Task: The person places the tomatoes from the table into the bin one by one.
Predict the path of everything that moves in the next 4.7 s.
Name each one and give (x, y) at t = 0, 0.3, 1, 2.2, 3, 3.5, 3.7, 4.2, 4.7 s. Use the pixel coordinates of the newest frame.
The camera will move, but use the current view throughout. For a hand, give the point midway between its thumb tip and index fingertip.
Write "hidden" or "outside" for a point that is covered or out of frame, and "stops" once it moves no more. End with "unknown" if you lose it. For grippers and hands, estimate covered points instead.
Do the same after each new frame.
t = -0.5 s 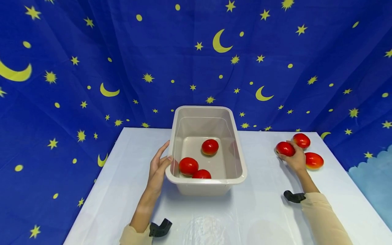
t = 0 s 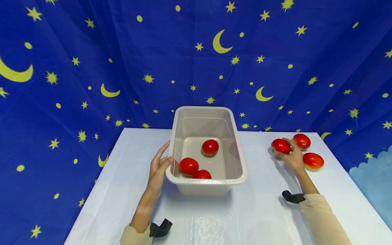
red tomato: (281, 147) (278, 142) (266, 134) (243, 130) (231, 131) (230, 131) (230, 131) (217, 163) (217, 163)
right hand: (279, 145) (277, 140) (264, 132) (243, 130) (232, 130) (231, 130) (231, 131) (239, 132) (260, 131)

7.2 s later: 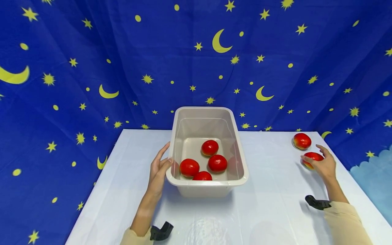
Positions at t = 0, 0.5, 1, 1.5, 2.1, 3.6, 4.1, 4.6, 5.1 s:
red tomato with yellow top: (313, 160) (315, 161) (314, 159) (302, 156) (278, 150) (256, 140) (247, 131) (233, 131) (229, 132)
right hand: (311, 151) (312, 156) (312, 154) (298, 149) (275, 145) (252, 136) (242, 127) (229, 127) (225, 128)

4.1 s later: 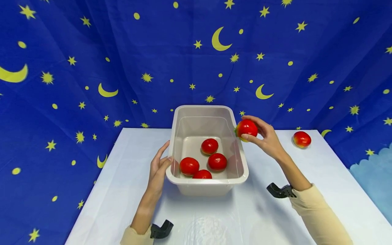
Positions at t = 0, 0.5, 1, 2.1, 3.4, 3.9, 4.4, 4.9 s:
red tomato with yellow top: (246, 130) (233, 130) (228, 130) (190, 149) stops
right hand: (242, 126) (228, 126) (224, 126) (261, 124) (300, 123) (305, 133) (306, 137) (302, 138)

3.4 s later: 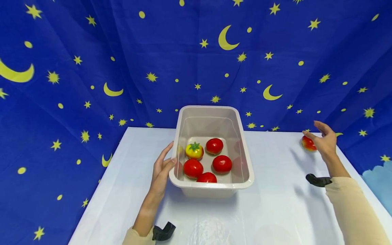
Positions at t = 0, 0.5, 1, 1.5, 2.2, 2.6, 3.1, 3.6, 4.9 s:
red tomato: (309, 143) (309, 143) (311, 142) (310, 142) (310, 142) (303, 137) (291, 133) (274, 126) (237, 123)
right hand: (309, 125) (315, 136) (316, 140) (312, 141) (312, 141) (304, 135) (292, 131) (276, 125) (238, 122)

